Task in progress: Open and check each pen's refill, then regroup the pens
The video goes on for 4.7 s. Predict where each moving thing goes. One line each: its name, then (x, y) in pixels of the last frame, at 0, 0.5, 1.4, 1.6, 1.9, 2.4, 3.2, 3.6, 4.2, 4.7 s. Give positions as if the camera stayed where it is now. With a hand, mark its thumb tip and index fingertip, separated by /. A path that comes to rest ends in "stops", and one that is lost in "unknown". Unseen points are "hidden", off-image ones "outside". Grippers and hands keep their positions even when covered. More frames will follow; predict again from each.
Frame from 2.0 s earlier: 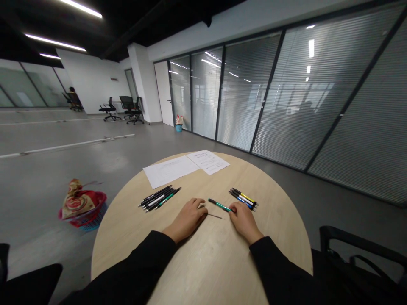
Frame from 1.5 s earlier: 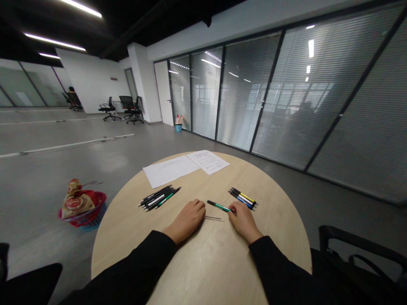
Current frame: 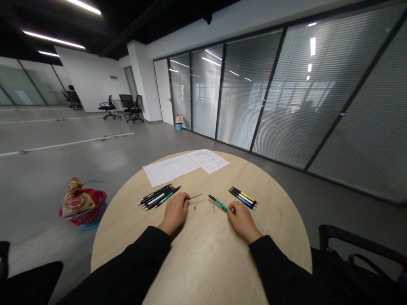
thin pen refill: (193, 197) (195, 198) (201, 201) hidden hidden hidden hidden hidden hidden hidden
left hand: (187, 201)/(189, 201) (187, 201)/(190, 202) (192, 202)/(195, 203) (198, 205)/(201, 204) (196, 204)/(199, 199) (198, 202)/(199, 205) (198, 202)/(198, 206) (198, 201)/(198, 205) (199, 206)/(204, 200) (205, 216)/(216, 213)
right hand: (231, 212)/(229, 212) (231, 210)/(228, 210) (231, 207)/(228, 207) (228, 209)/(223, 208) (228, 208)/(223, 208) (228, 208)/(223, 208) (228, 208)/(222, 208) (226, 209)/(221, 209) (229, 207)/(225, 205) (231, 206)/(225, 203)

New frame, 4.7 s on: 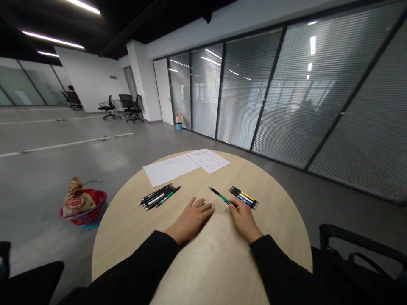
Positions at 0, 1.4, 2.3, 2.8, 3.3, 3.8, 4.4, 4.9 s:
green pen with black grip: (222, 197) (220, 198) (217, 204) (217, 204) (215, 206) (219, 202) (219, 202) (214, 204)
left hand: (206, 216)/(216, 212) (198, 203)/(201, 203) (199, 202)/(201, 204) (199, 201)/(199, 201) (201, 204)/(201, 206) (195, 209)/(200, 206) (196, 207)/(197, 210) (194, 195)/(186, 208)
right hand: (231, 206)/(225, 203) (231, 206)/(226, 204) (228, 208)/(223, 208) (228, 208)/(223, 207) (227, 211)/(222, 210) (230, 208)/(225, 208) (230, 208)/(225, 208) (226, 208)/(221, 208)

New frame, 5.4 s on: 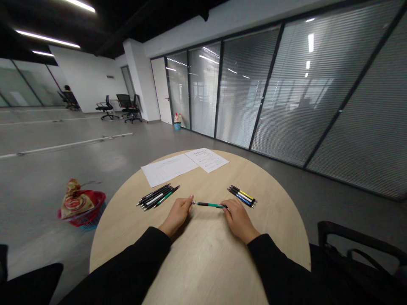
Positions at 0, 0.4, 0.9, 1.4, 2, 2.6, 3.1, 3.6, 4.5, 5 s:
green pen with black grip: (211, 205) (210, 206) (210, 205) (212, 204) (211, 205) (211, 207) (212, 205) (211, 206) (200, 211) (203, 212)
silver pen tip cone: (193, 203) (194, 205) (195, 203) (197, 203) (197, 204) (196, 206) (196, 203) (196, 204) (193, 196) (201, 194)
left hand: (194, 195)/(188, 212) (197, 196)/(189, 214) (198, 198)/(190, 210) (201, 206)/(199, 197) (200, 202)/(195, 210) (199, 200)/(192, 215) (201, 205)/(197, 205) (199, 200)/(191, 212) (197, 196)/(195, 203) (206, 204)/(207, 208)
right hand: (224, 208)/(219, 208) (223, 209)/(218, 209) (223, 209)/(217, 208) (225, 208)/(219, 208) (224, 208)/(219, 208) (224, 208)/(219, 208) (224, 208)/(219, 207) (224, 209)/(218, 208) (205, 231)/(202, 231) (202, 236)/(205, 236)

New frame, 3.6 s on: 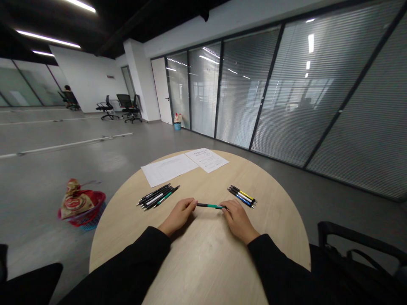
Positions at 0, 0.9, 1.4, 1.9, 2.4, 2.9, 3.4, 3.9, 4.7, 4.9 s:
green pen with black grip: (211, 206) (200, 211) (203, 212) stops
silver pen tip cone: (196, 204) (193, 196) (201, 194) (202, 193) (203, 193) (201, 193) (201, 193) (201, 193) (199, 193) (195, 195)
left hand: (199, 200)/(191, 212) (197, 196)/(195, 203) (206, 204)/(207, 208) (207, 205)/(209, 208) (207, 205)/(208, 210) (206, 204)/(207, 207) (207, 205)/(208, 209) (207, 206)/(206, 215) (207, 205)/(203, 213) (206, 204)/(199, 213)
right hand: (223, 209)/(218, 208) (205, 231)/(202, 231) (202, 236)/(204, 236) (202, 235)/(204, 236) (204, 235)/(206, 236) (204, 235)/(205, 237) (203, 236)/(204, 236) (204, 234)/(205, 236) (204, 235)/(202, 234) (210, 227)/(205, 220)

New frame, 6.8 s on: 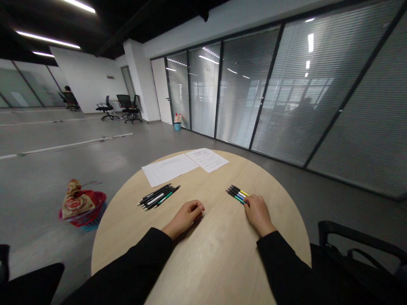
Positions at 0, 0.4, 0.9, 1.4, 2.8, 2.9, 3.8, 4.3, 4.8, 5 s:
black pen: (167, 194) (167, 194) (167, 194) (167, 194) (185, 194) (188, 197) (204, 204) (207, 203) stops
left hand: (207, 207)/(203, 214) (207, 207)/(203, 213) (196, 206)/(199, 207) (168, 194)/(170, 189) (188, 197)/(194, 193) (192, 199)/(197, 197) (202, 208)/(204, 209) (197, 204)/(199, 203) (196, 203)/(198, 206) (196, 203)/(197, 208)
right hand: (247, 204)/(244, 203) (248, 204)/(244, 204) (240, 202)/(238, 205) (227, 211)/(225, 216) (225, 211)/(221, 214) (223, 211)/(218, 210) (211, 211)/(206, 202) (215, 207)/(212, 207) (219, 205)/(216, 205) (220, 206)/(217, 205)

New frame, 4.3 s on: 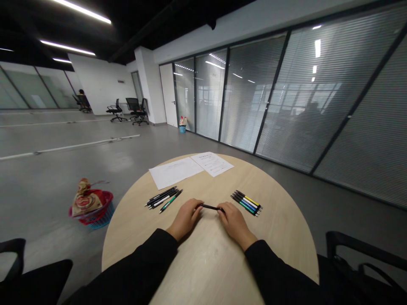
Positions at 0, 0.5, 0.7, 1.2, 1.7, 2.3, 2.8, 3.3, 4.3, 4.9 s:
left hand: (202, 207)/(204, 206) (201, 207)/(203, 209) (201, 207)/(202, 211) (203, 207)/(199, 218) (203, 208)/(201, 211) (203, 207)/(201, 211) (203, 205)/(200, 215) (203, 206)/(201, 213) (205, 209)/(203, 212) (202, 205)/(200, 213)
right hand: (219, 211)/(216, 211) (223, 210)/(220, 209) (225, 210)/(222, 210) (227, 211)/(222, 209) stops

